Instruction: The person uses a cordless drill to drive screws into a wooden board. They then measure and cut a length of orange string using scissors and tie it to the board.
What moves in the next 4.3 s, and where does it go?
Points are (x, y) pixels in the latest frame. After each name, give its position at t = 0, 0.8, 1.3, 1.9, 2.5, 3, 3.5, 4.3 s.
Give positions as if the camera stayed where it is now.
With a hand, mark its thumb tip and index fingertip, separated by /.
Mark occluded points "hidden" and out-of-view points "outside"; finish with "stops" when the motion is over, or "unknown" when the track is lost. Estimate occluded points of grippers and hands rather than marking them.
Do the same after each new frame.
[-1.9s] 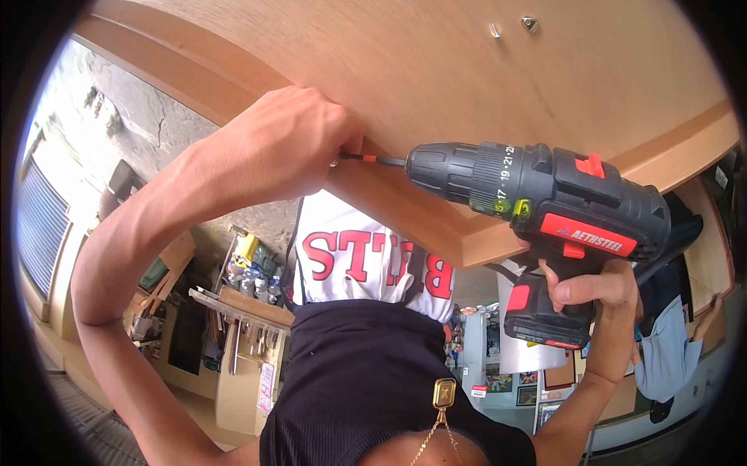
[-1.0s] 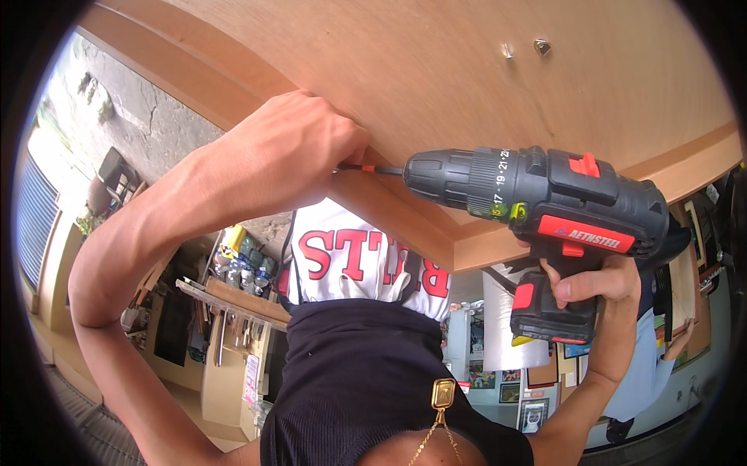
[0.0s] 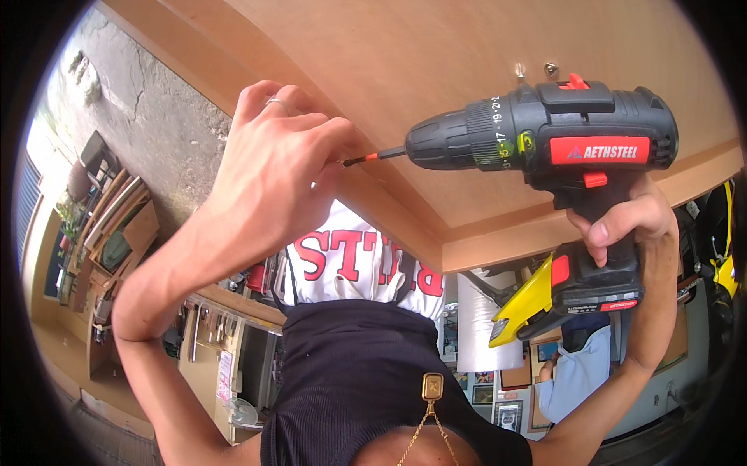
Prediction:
black and red cordless drill: (568, 157) (552, 152) (521, 108) (533, 104) (536, 115) (553, 100) (527, 106) (520, 107)
silver screw with metal hanger: hidden (313, 183) (300, 179) (297, 184) hidden hidden hidden hidden
left hand: (326, 165)/(349, 148) (335, 189)/(287, 148) (329, 186)/(275, 148) (329, 190)/(270, 148) (329, 181)/(276, 145) (334, 175)/(284, 152) (345, 174)/(280, 181) (330, 176)/(274, 181)
right hand: (597, 236)/(561, 186) (594, 229)/(562, 161) (580, 193)/(546, 142) (591, 193)/(548, 138) (584, 192)/(555, 137) (605, 181)/(556, 111) (587, 183)/(548, 124) (586, 186)/(525, 106)

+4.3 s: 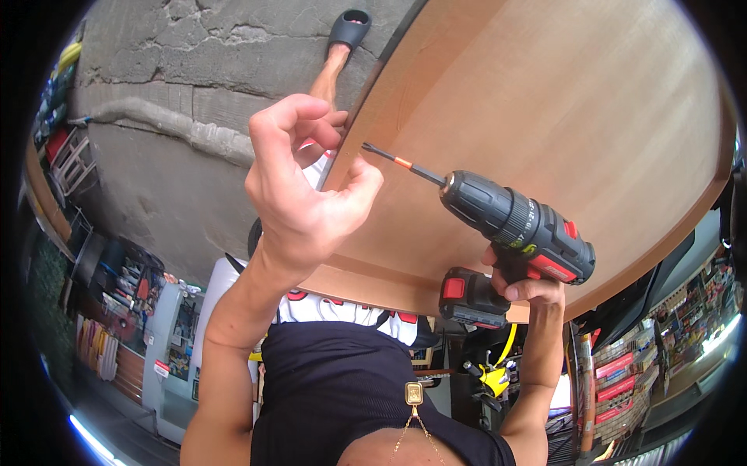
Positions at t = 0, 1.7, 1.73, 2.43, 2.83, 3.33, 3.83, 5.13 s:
black and red cordless drill: (517, 242) (599, 233) stops
small silver screw: (513, 212) (513, 212) (513, 212) (512, 213) (503, 225) (450, 246) (370, 262) (349, 324)
small metal ring hanger: hidden hidden hidden hidden (484, 215) (455, 233) (384, 252) (356, 303)
left hand: (355, 155)/(317, 101) (300, 134)/(294, 136) (301, 137)/(297, 138) (430, 184)/(453, 175) (470, 203)/(483, 194) (436, 246)/(443, 233) (365, 262)/(376, 241) (350, 314)/(347, 305)
right hand: (508, 295)/(497, 232) (483, 217)/(495, 204) (483, 217)/(494, 207) (496, 217)/(505, 206) (489, 223)/(498, 218) (442, 252)/(487, 242) (387, 269)/(409, 235) (358, 301)/(368, 304)

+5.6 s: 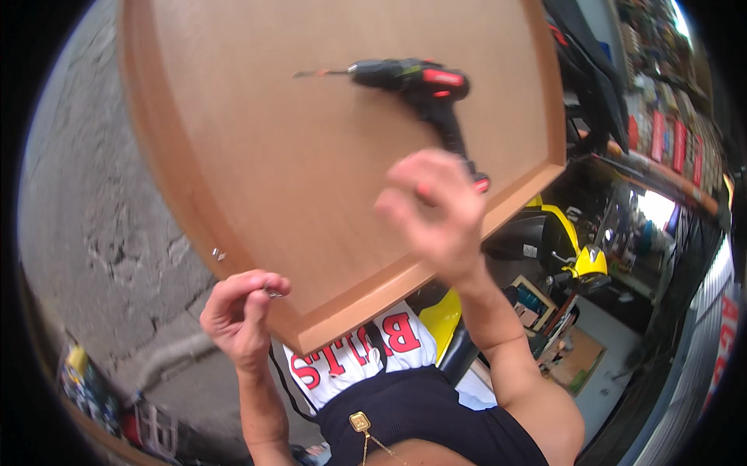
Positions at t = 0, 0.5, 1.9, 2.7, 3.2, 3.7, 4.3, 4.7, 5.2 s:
black and red cordless drill: (430, 93) (370, 103) (629, 170) (637, 9) outside outside outside outside outside
small silver screw: (273, 291) (265, 248) hidden hidden hidden hidden hidden hidden hidden
small metal ring hanger: (278, 295) (249, 257) hidden hidden hidden hidden hidden hidden hidden
left hand: (264, 291)/(259, 278) (234, 257)/(228, 230) (414, 82)/(414, 77) (470, 109)/(456, 106) (485, 135)/(475, 130) (514, 126)/(503, 127) (532, 96)/(517, 92) (541, 86)/(528, 76) (544, 84)/(531, 72)
right hand: (387, 206)/(398, 181) (383, 161)/(376, 129) (622, 181)/(622, 175) (643, 32)/(636, 12) outside outside outside stops

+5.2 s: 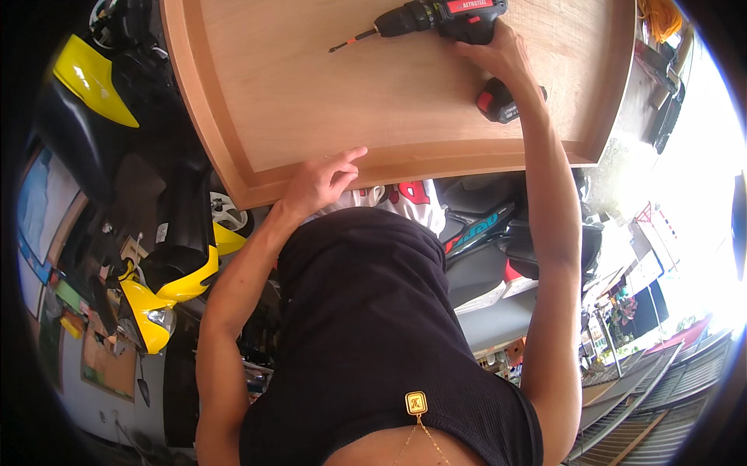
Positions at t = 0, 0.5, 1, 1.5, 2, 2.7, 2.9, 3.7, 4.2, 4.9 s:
black and red cordless drill: (467, 23) (463, 53) (440, 86) (434, 86) (437, 83) (432, 82) (432, 82) (418, 71) (393, 63) (380, 61)
left hand: (351, 174)/(362, 150) (351, 175)/(350, 136) (353, 175)/(346, 136) (354, 175)/(345, 137) (354, 174)/(345, 138) (354, 175)/(345, 139) (353, 175)/(344, 140) (354, 174)/(345, 140) (352, 175)/(344, 137) (351, 180)/(348, 149)
right hand: (455, 48)/(481, 31) (465, 76)/(487, 52) (454, 107)/(468, 76) (450, 109)/(461, 72) (451, 105)/(463, 75) (447, 105)/(459, 74) (445, 105)/(458, 73) (436, 92)/(439, 58) (422, 81)/(422, 50) (409, 80)/(405, 42)

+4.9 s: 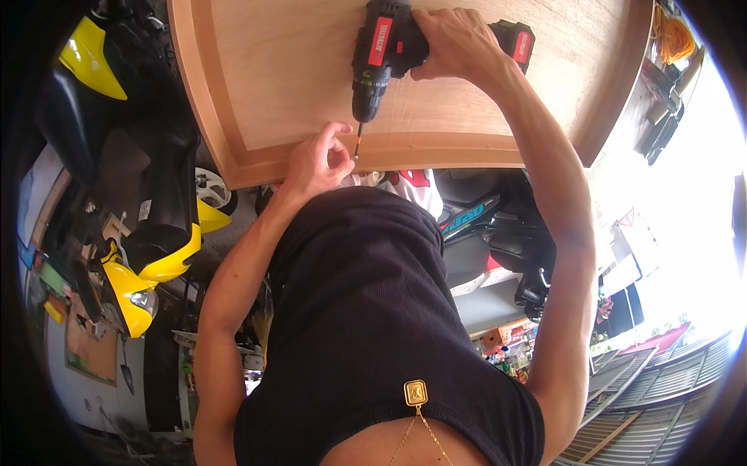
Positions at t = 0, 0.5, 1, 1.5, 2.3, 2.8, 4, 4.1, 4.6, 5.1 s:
black and red cordless drill: (394, 45) (390, 44) (388, 43) (385, 43) (434, 37) (475, 46) (483, 57) stops
small silver screw: (356, 157) (356, 157) (354, 157) (356, 156) hidden hidden hidden hidden hidden (340, 137)
small metal ring hanger: (356, 161) (356, 160) (354, 159) hidden hidden hidden hidden hidden hidden (341, 136)
left hand: (349, 163)/(348, 130) (351, 171)/(353, 153) (350, 161)/(346, 157) (352, 160)/(346, 154) (350, 148)/(343, 128) (344, 119)/(340, 111) (320, 146)/(315, 139) (312, 151)/(308, 143) (322, 160)/(326, 149) (334, 143)/(339, 138)
right hand: (422, 67)/(423, 29) (420, 66)/(426, 28) (420, 65)/(426, 31) (422, 61)/(428, 34) (453, 68)/(463, 38) (470, 74)/(490, 52) (330, 153)/(333, 149) (320, 156)/(324, 152) (332, 160)/(337, 156) (363, 133)/(360, 121)

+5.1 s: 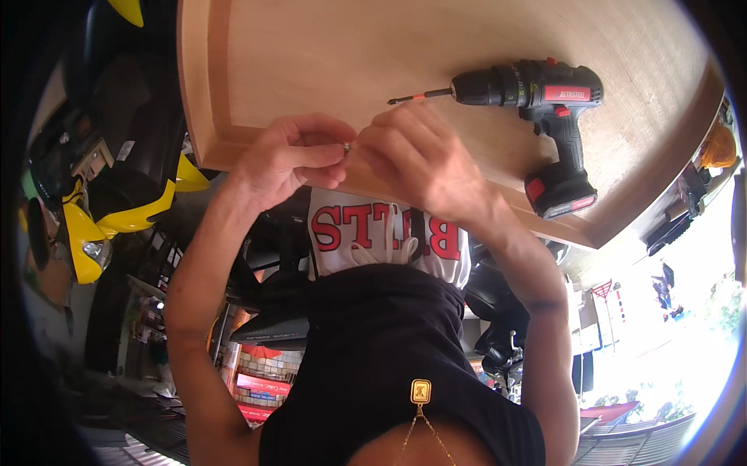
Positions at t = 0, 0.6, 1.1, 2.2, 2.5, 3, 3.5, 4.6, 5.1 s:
black and red cordless drill: (551, 107) (543, 107) (540, 102) (504, 120) (498, 118) (489, 91) (469, 73) hidden hidden
small silver screw: (348, 147) (346, 180) (337, 179) stops
small metal ring hanger: (350, 147) (346, 181) hidden (338, 177) (341, 177) (343, 177) hidden (343, 178) (341, 178)
left hand: (338, 153)/(346, 148) (341, 178)/(339, 180) (334, 174)/(331, 179) (333, 171)/(333, 170) (336, 172)/(337, 169) (331, 172)/(334, 168) (332, 175)/(334, 171) (333, 176)/(332, 172) (335, 185)/(333, 170)
right hand: (379, 151)/(381, 136) (564, 121)/(584, 114) (554, 130)/(579, 118) (531, 142)/(533, 105) (519, 132)/(515, 94) (536, 109)/(525, 65) (533, 93)/(514, 41) unknown

